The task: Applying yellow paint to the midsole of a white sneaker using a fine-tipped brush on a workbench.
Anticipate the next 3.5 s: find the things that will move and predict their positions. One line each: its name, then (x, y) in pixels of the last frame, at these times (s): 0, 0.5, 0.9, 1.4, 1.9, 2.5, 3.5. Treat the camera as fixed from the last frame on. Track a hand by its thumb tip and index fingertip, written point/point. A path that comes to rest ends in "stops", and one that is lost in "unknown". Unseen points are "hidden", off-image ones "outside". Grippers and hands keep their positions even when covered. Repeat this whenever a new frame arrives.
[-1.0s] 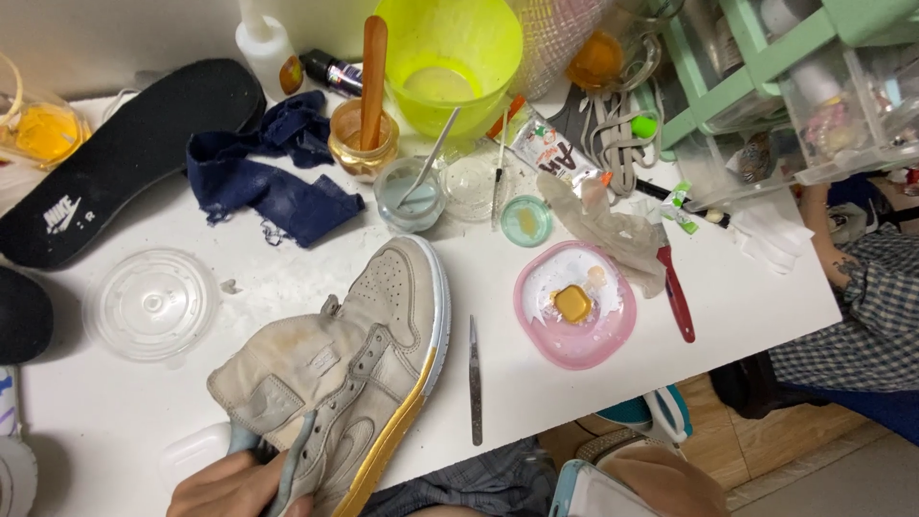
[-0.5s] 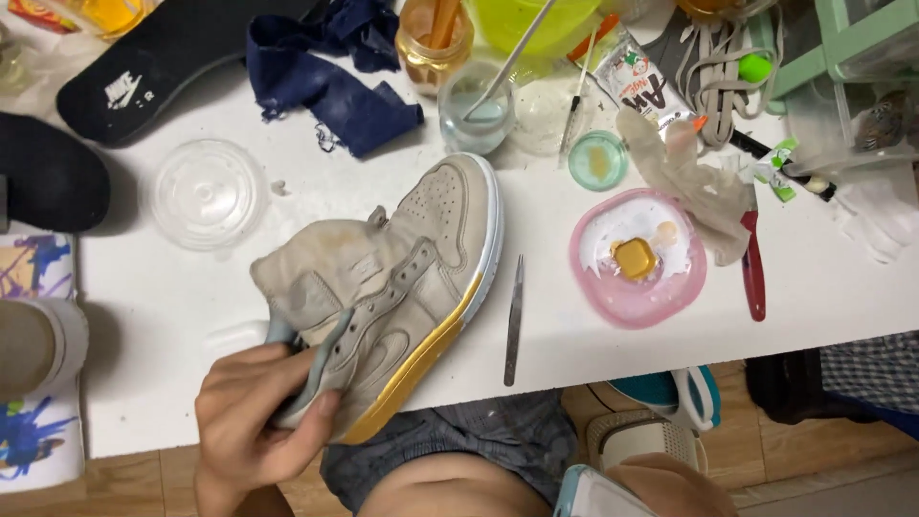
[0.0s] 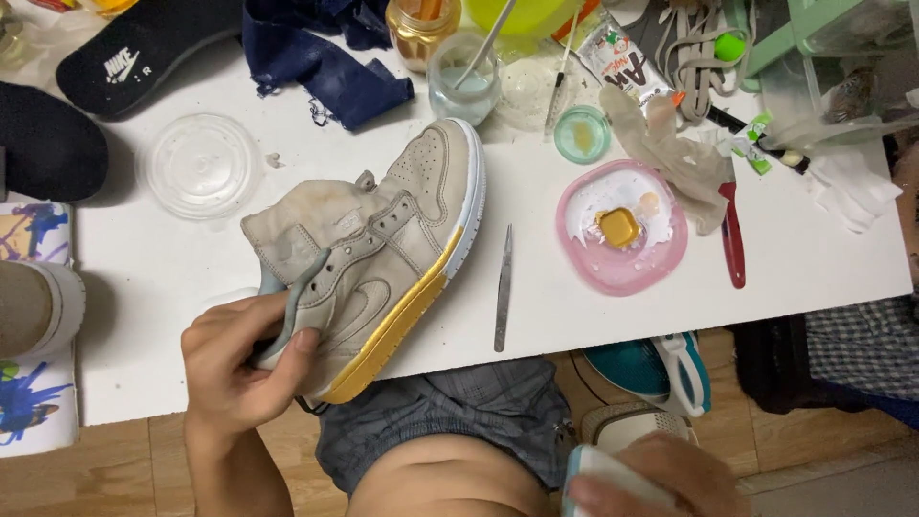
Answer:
high-top sneaker with yellow-painted midsole: (373, 261) (356, 281) (351, 280) (371, 269) (395, 262) (393, 261) (409, 250)
blue fine-tipped paintbrush: hidden (815, 330) (815, 323) (800, 358) (752, 268) (747, 247) (565, 314)
small teal and white device with black end: (689, 391) (813, 288) (809, 269) (788, 259) (788, 259) (788, 259) hidden
left hand: (311, 328)/(308, 305) (311, 341)/(297, 315) (317, 351)/(311, 327) (349, 356)/(344, 328) (374, 359)/(364, 341) (375, 360)/(363, 343) (389, 348)/(392, 334)

